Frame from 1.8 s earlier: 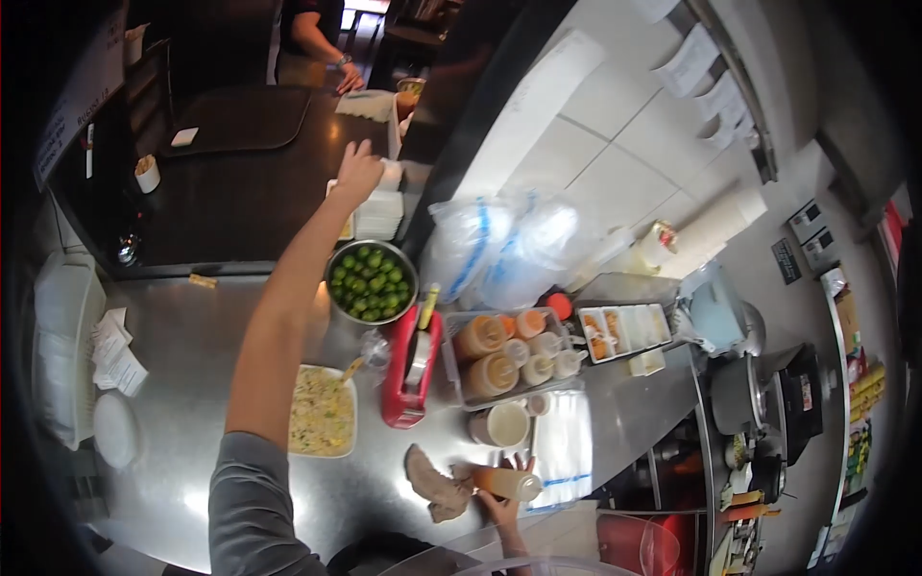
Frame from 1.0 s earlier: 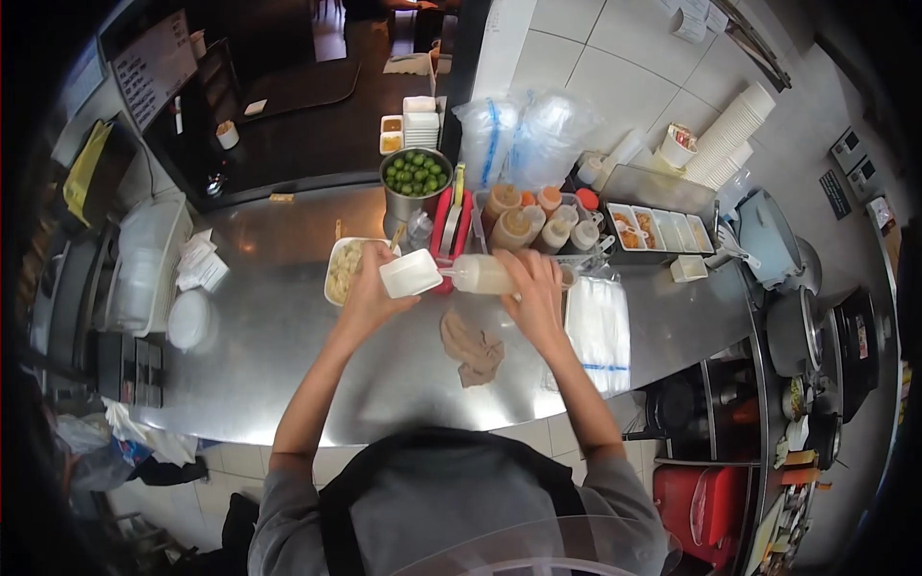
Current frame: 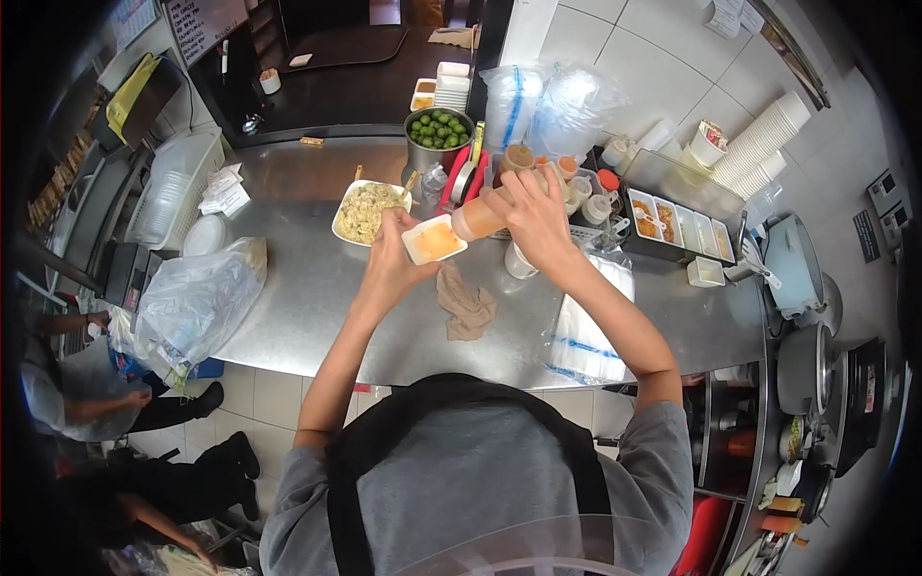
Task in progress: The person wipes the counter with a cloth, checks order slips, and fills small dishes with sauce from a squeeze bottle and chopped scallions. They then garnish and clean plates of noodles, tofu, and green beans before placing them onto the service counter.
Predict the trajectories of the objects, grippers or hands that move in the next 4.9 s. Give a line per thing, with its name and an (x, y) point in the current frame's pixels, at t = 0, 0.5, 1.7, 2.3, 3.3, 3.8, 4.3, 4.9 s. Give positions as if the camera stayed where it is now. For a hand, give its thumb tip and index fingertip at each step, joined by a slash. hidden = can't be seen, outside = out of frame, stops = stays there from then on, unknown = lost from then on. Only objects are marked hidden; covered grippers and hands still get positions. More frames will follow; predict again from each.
squeeze bottle of orange sauce: (493, 213) (512, 221) (588, 177) stops
small white square sauce dish: (434, 240) (449, 242) (544, 248) (535, 255) (500, 264) (416, 280) (383, 266) (333, 186)
left hand: (438, 260)/(408, 220) (451, 262)/(423, 221) (548, 273)/(518, 237) (543, 277)/(512, 243) (506, 285)/(475, 250) (427, 295)/(395, 271) (393, 281)/(363, 255) (338, 203)/(314, 176)
right hand: (507, 210)/(492, 195) (533, 218)/(516, 202) (592, 191)/(590, 164) (690, 230)/(690, 229) (528, 255)/(520, 250) (429, 272)/(424, 267) (385, 257)/(384, 252) (439, 282)/(444, 271)

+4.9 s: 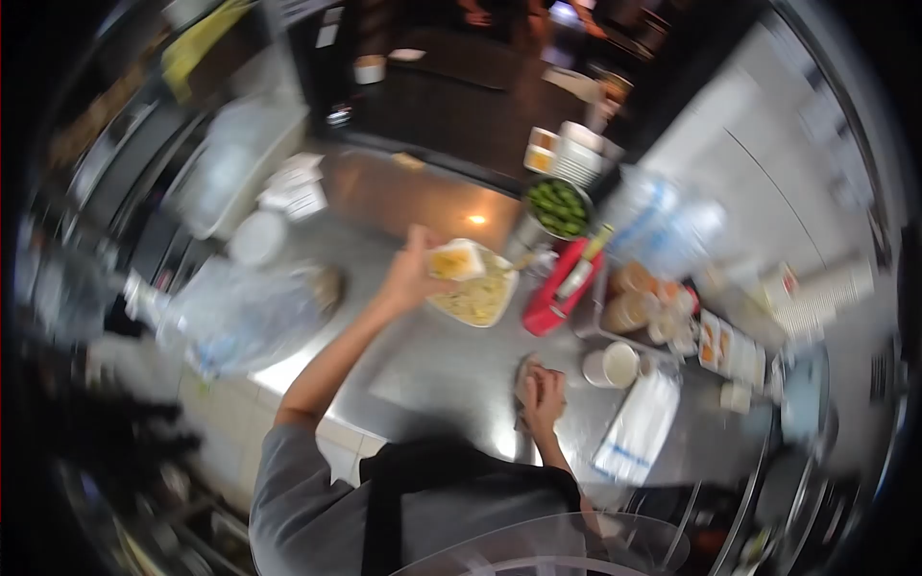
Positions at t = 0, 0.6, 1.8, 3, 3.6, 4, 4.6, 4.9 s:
small white square sauce dish: (454, 262) (497, 179) (526, 173) (533, 166) stops
left hand: (454, 283)/(433, 241) (500, 192)/(481, 165) (524, 186)/(523, 150) (523, 178)/(528, 144) (538, 178)/(525, 150) (516, 163)/(514, 137) (250, 51)/(207, 34) (164, 38)/(138, 54)
right hand: (529, 382)/(536, 371) (526, 383)/(543, 372) (525, 380)/(544, 370) (526, 382)/(546, 370) (524, 384)/(543, 371) (521, 381)/(539, 370) (529, 387)/(542, 375) (563, 382)/(580, 372)

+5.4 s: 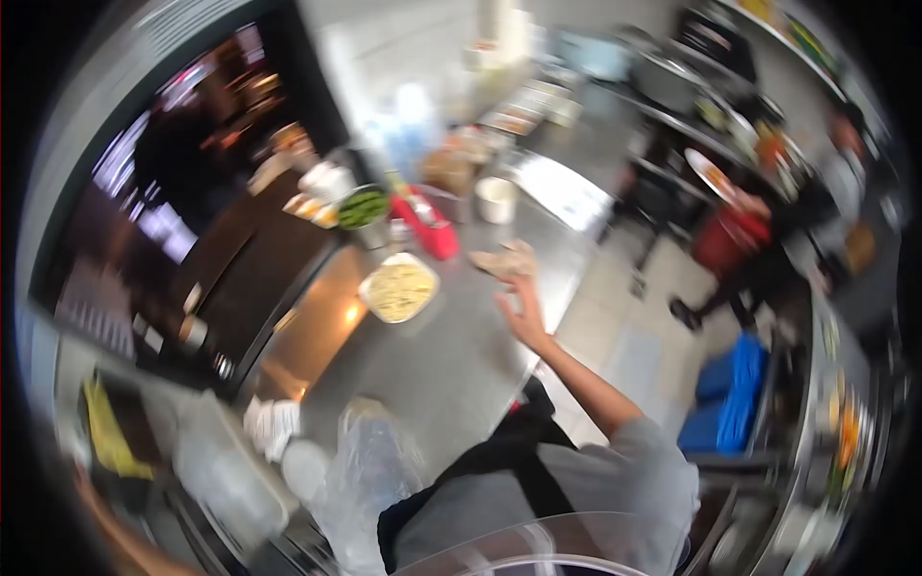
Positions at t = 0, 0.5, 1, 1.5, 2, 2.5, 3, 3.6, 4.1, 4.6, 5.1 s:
pair of white order slips: hidden hidden hidden (327, 231) (394, 197) (315, 363) outside (489, 462) (510, 375) (524, 253) (573, 205)
single white order slip: hidden hidden hidden hidden hidden (81, 455) (81, 455) (111, 529) (245, 114) outside outside
left hand: (78, 422)/(78, 422) (81, 445)/(78, 444) unknown
right hand: (497, 299)/(503, 281) (506, 327)/(509, 309) (517, 310)/(518, 296) (376, 214)/(354, 210) (433, 159)/(414, 158) (485, 405)/(487, 405) (224, 491)/(200, 498) (128, 525)/(119, 519) (319, 68)/(293, 58) outside outside

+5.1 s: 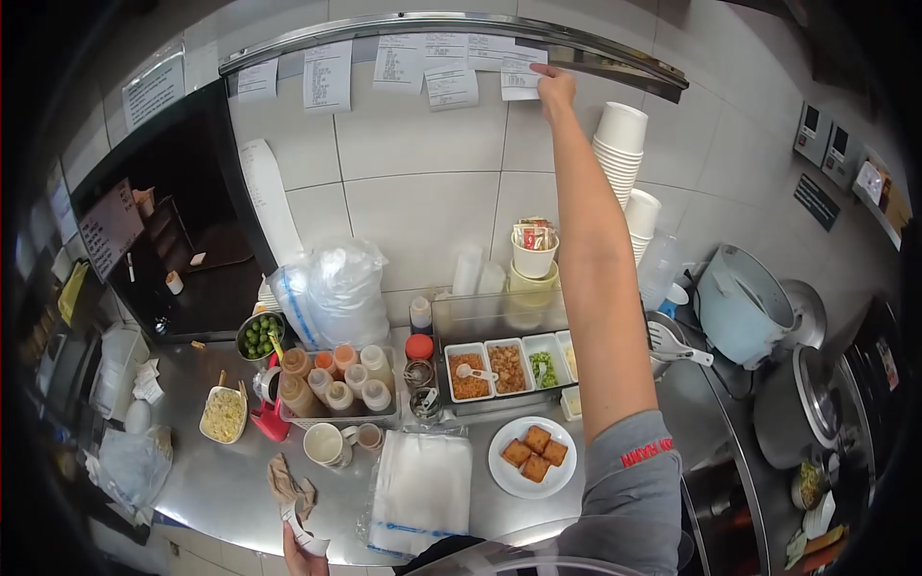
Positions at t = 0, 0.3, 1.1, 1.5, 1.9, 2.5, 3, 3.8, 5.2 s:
pair of white order slips: (305, 533) (324, 466) (662, 574) hidden hidden hidden hidden hidden hidden
single white order slip: (521, 73) (524, 65) (717, 574) hidden hidden hidden hidden hidden hidden
left hand: (284, 527)/(291, 512) (297, 474)/(302, 466) (632, 562)/(659, 555) unknown
right hand: (539, 82)/(532, 65) (522, 60)/(525, 44) (727, 570)/(739, 561) unknown

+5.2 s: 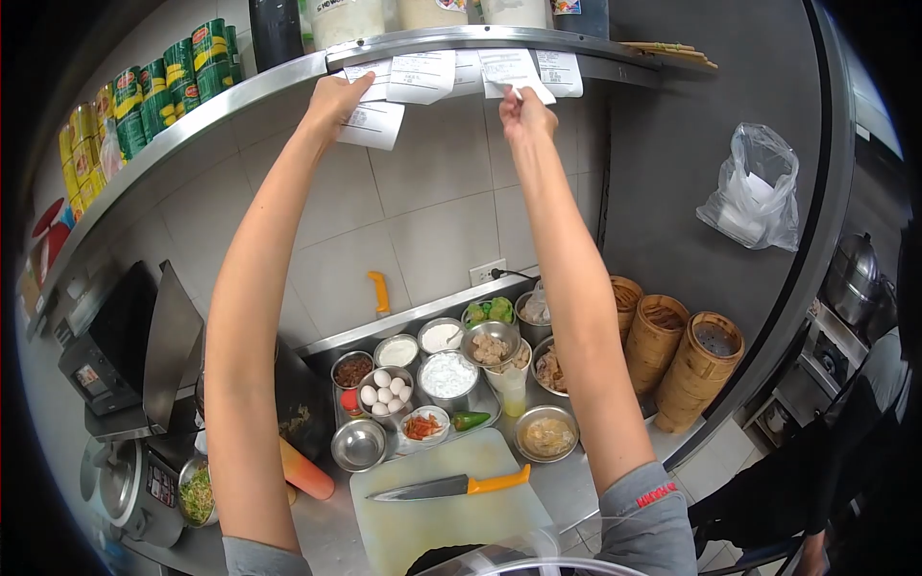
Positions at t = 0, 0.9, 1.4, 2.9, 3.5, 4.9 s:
pair of white order slips: (370, 125) (358, 131) (316, 166) (337, 405) (261, 505) (220, 573)
left hand: (376, 73)/(368, 97) (362, 86)/(357, 108) (329, 116)/(320, 142) (344, 413)/(346, 404) (266, 515)/(265, 506) outside/(218, 570)
right hand: (518, 89)/(518, 88) (493, 71)/(485, 70) (515, 73)/(506, 89) (495, 85)/(501, 88) (547, 89)/(561, 90) (487, 86)/(499, 89)

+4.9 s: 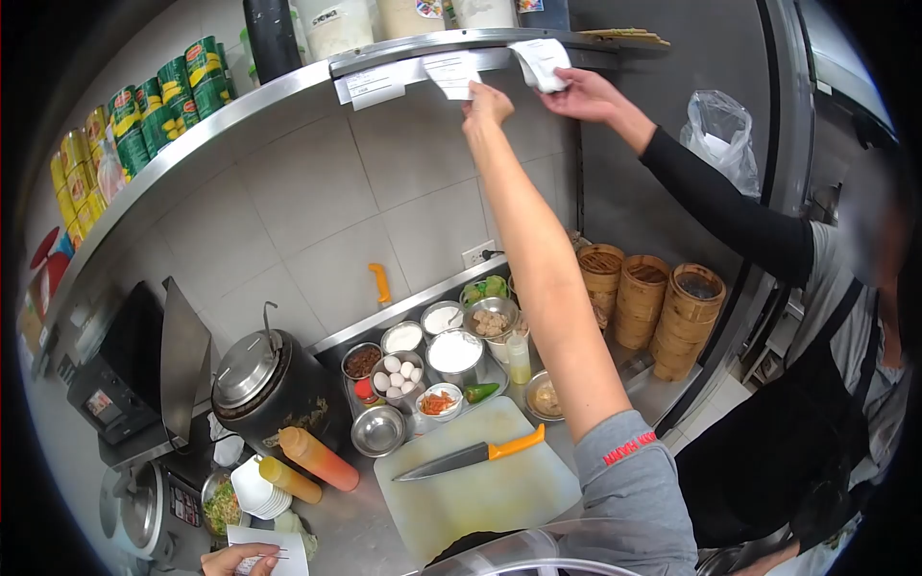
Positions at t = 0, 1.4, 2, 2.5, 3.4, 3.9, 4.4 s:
pair of white order slips: (269, 552) (208, 574) hidden hidden hidden hidden hidden
left hand: (268, 562)/(268, 549) outside/(190, 553) unknown
right hand: (468, 82)/(478, 84) (414, 75)/(403, 95) unknown

